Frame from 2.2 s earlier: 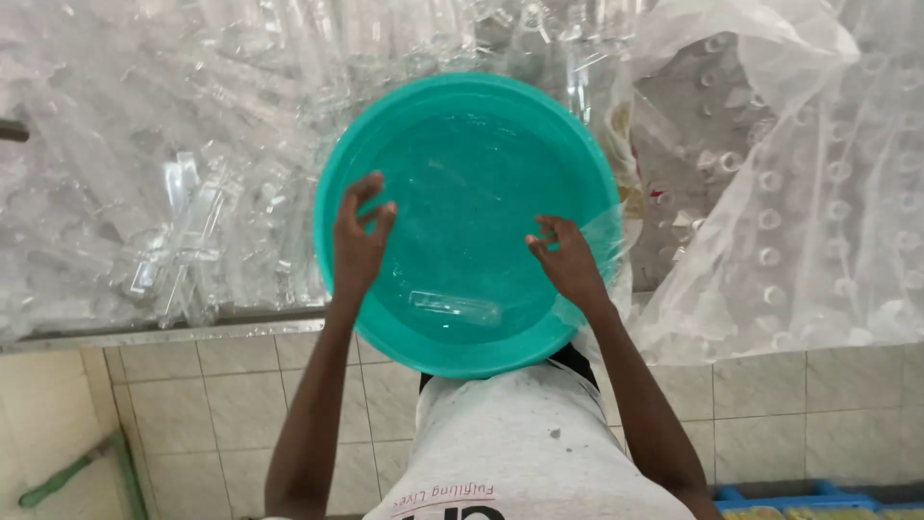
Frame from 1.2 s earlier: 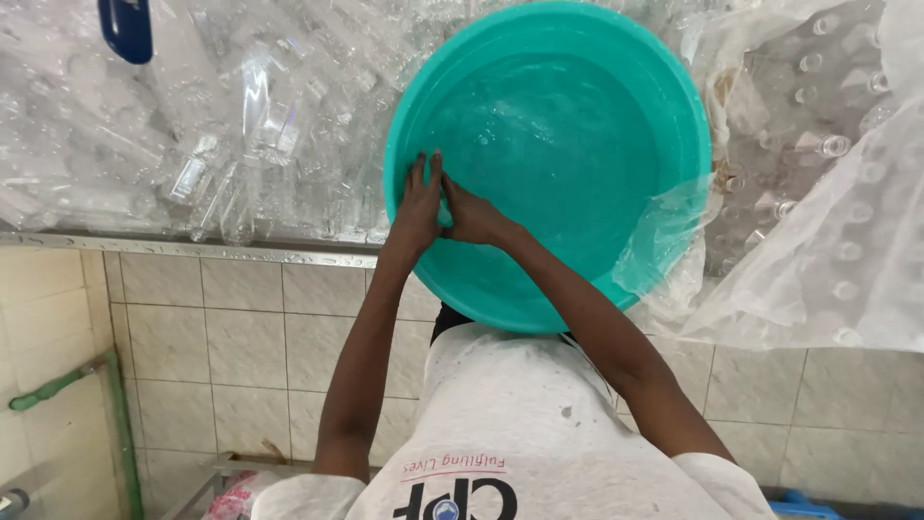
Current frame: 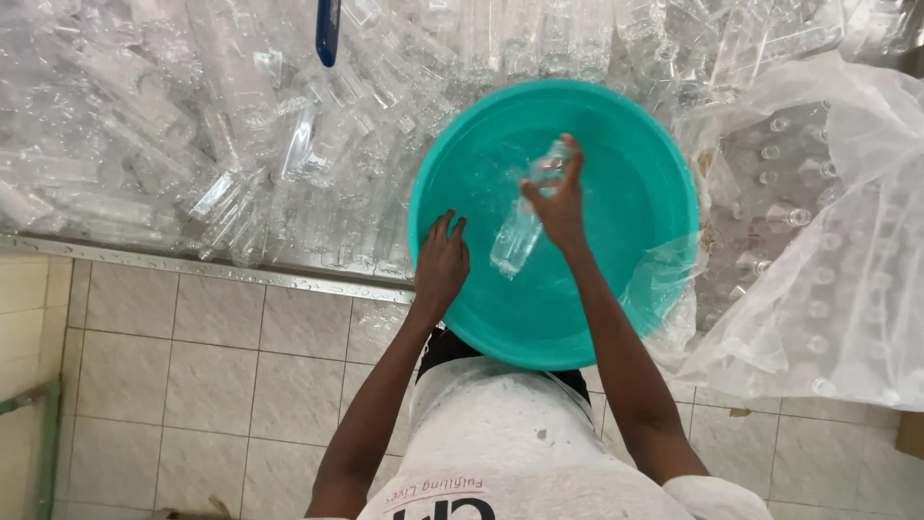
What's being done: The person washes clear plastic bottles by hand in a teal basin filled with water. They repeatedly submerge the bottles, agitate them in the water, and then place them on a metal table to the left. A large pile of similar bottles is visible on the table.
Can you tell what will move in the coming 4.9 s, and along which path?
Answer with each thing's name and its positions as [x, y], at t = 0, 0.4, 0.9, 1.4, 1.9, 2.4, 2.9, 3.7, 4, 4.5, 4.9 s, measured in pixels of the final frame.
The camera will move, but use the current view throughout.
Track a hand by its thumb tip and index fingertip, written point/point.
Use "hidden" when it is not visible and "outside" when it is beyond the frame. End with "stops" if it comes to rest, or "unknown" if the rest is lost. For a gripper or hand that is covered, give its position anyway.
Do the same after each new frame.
clear plastic bottle: [528, 214] [656, 281] [647, 279] [594, 301] [568, 308] [580, 264] [516, 276] [527, 270] [508, 267] [485, 250] [613, 143]
clear plastic bottle: hidden hidden hidden hidden hidden hidden hidden [591, 248] [590, 245] [594, 276] [615, 303]
left hand: [458, 242]/[464, 219] [458, 240]/[463, 219] [459, 240]/[464, 219] [487, 210]/[495, 201] [515, 168]/[531, 165] [563, 240]/[581, 225] [501, 242]/[528, 247] [504, 231]/[539, 232] [487, 228]/[547, 245] [456, 225]/[519, 240] [542, 132]/[557, 115]
right hand: [527, 179]/[568, 135] [658, 209]/[628, 200] [644, 216]/[608, 218] [584, 221]/[547, 223] [558, 236]/[528, 234] [580, 217]/[602, 198] [502, 190]/[521, 138] [600, 191]/[579, 204] [612, 214]/[588, 221] [610, 230]/[585, 220] [632, 237]/[608, 218]

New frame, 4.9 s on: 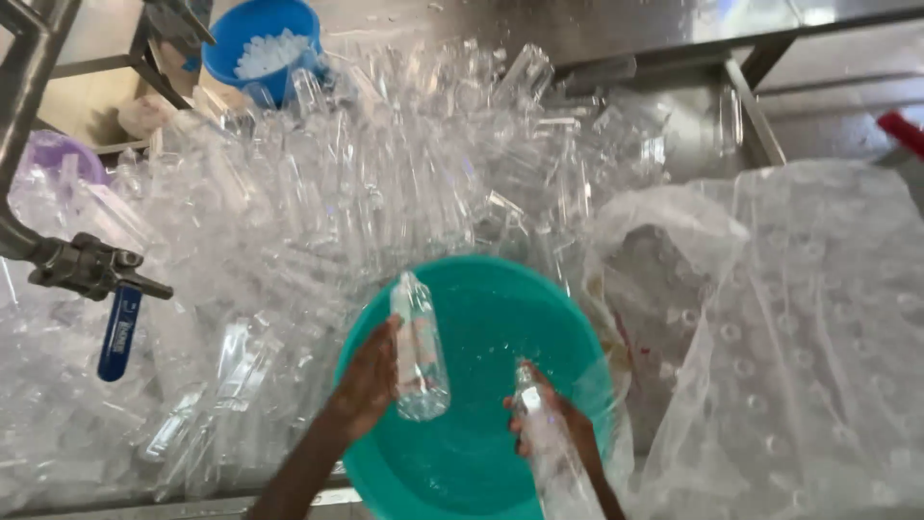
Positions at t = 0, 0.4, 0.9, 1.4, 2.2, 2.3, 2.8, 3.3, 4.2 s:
clear plastic bottle: [417, 347] [357, 87] hidden hidden hidden hidden hidden hidden hidden
clear plastic bottle: [553, 448] [573, 445] [567, 442] [535, 490] [515, 506] [501, 434] [484, 446] [466, 449] [572, 276]
left hand: [387, 338]/[404, 317] [382, 110]/[365, 118] [398, 340]/[392, 322] [397, 453]/[409, 437] [393, 442]/[407, 429] [398, 446]/[411, 433] [424, 465]/[453, 439] [442, 435]/[479, 438] [545, 272]/[595, 285]
right hand: [544, 377]/[522, 363] [563, 384]/[547, 361] [547, 369]/[521, 354] [515, 399]/[496, 380] [508, 427]/[492, 394] [507, 395]/[491, 392] [491, 401]/[479, 398] [515, 408]/[507, 393] [615, 385]/[590, 380]

